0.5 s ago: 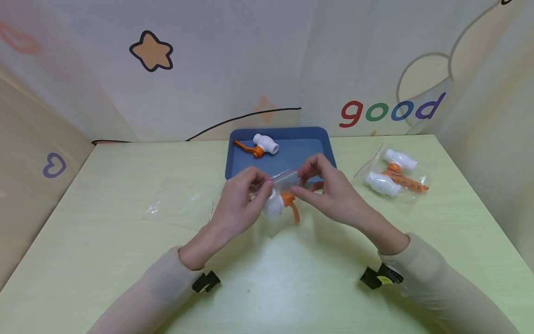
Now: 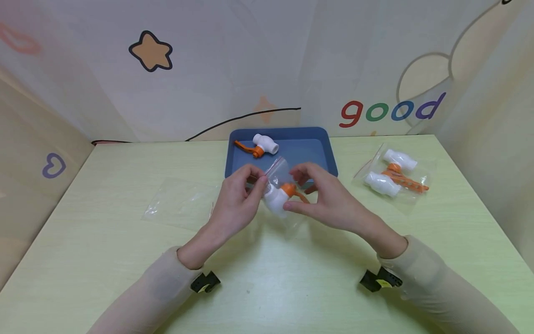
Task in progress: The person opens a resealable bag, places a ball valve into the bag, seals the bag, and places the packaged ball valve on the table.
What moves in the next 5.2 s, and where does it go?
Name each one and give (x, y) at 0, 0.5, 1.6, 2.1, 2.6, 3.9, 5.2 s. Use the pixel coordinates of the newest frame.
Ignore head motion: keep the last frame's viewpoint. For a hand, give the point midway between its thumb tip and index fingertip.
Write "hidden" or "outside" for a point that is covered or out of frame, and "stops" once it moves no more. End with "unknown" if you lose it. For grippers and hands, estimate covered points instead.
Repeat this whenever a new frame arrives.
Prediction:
bagged white ball valve with orange handle: (283, 195) (286, 192) (291, 194) (300, 192) (319, 188) (360, 190) (368, 187)
left hand: (270, 180) (270, 180) (276, 182) (276, 182) (274, 183) (265, 189) (245, 184)
right hand: (288, 188) (285, 192) (288, 196) (297, 193) (315, 188) (354, 191) (358, 187)

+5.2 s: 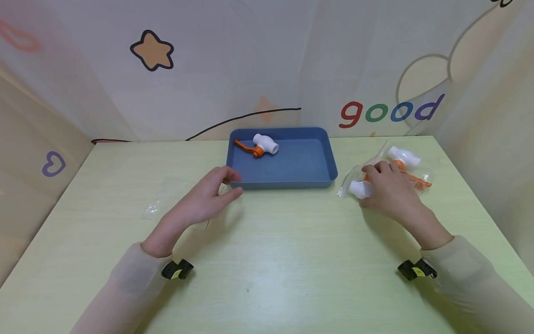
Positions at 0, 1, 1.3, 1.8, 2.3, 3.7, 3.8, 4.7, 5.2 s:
clear resealable bag with red strip: (181, 202) (190, 204) (191, 204) (192, 204) (194, 203) (206, 207) (207, 207) (233, 215) (246, 217)
left hand: (246, 184) (219, 202) (217, 204) (218, 207) (220, 205) (231, 207) (232, 208) (255, 213) (267, 213)
right hand: (358, 187) (356, 187) (353, 187) (345, 185) (340, 189) (330, 197) (328, 198) (306, 211) (293, 216)

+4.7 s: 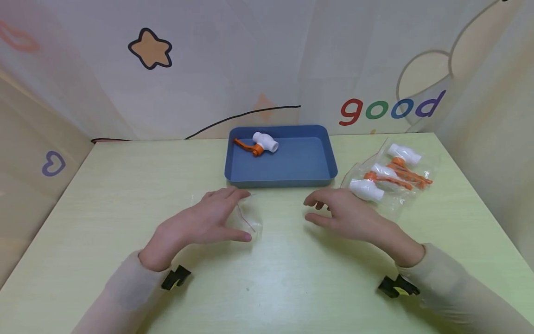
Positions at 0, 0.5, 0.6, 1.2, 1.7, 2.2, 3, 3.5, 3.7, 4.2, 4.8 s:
clear resealable bag with red strip: (232, 214) (245, 215) (247, 215) (257, 218) (265, 220) (267, 217) (264, 217) (264, 218) (264, 218) (263, 216) (262, 213)
left hand: (255, 212) (267, 211) (269, 212) (279, 216) (279, 215) (274, 216) (271, 214) (273, 215) (274, 216) (275, 215) (268, 210)
right hand: (305, 209) (292, 215) (290, 215) (284, 214) (287, 210) (289, 205) (290, 204) (284, 212) (282, 214) (279, 214) (280, 208)

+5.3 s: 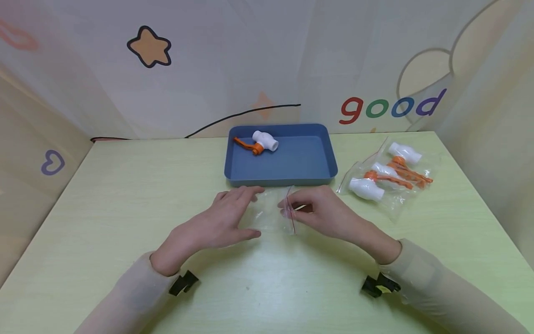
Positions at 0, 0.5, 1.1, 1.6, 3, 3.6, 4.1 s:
right hand: (283, 209) (278, 208) (275, 210) (276, 215) (275, 167) (267, 160) (269, 155)

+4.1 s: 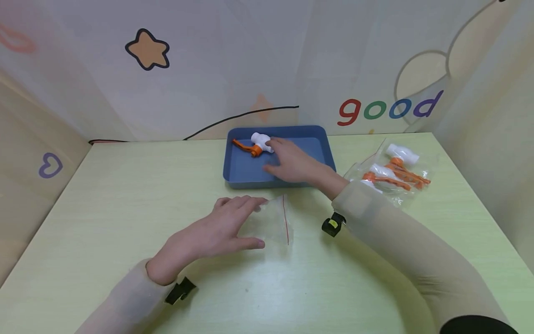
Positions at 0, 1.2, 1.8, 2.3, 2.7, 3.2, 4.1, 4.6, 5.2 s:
clear resealable bag with red strip: (264, 222) (264, 226) (264, 227) (263, 227) (262, 227) (260, 225) (256, 220) (246, 207) (238, 200)
white ball valve with orange handle: (259, 146) (260, 145) (269, 153) (272, 156) (271, 156) (272, 155) (275, 148) (282, 147) (292, 152)
right hand: (268, 157) (270, 163) (281, 169) (284, 158) (283, 156) (283, 154) (286, 142) (295, 141) (305, 146)

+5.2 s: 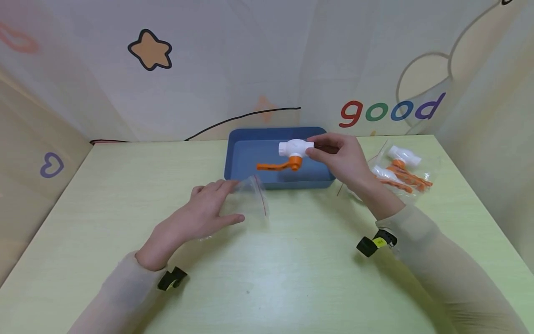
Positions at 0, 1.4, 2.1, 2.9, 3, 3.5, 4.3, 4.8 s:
clear resealable bag with red strip: (239, 201) (247, 196) (257, 197) (264, 199) (264, 199) (266, 201) (266, 201) (262, 197)
white ball valve with orange handle: (294, 153) (282, 182) (275, 188) (270, 192) (269, 192) (266, 196) (264, 195) (261, 191)
left hand: (247, 197) (255, 193) (261, 195) (268, 196) (269, 196) (272, 196) (272, 196) (268, 193)
right hand: (307, 147) (295, 173) (287, 179) (283, 183) (282, 184) (277, 186) (278, 184) (287, 176)

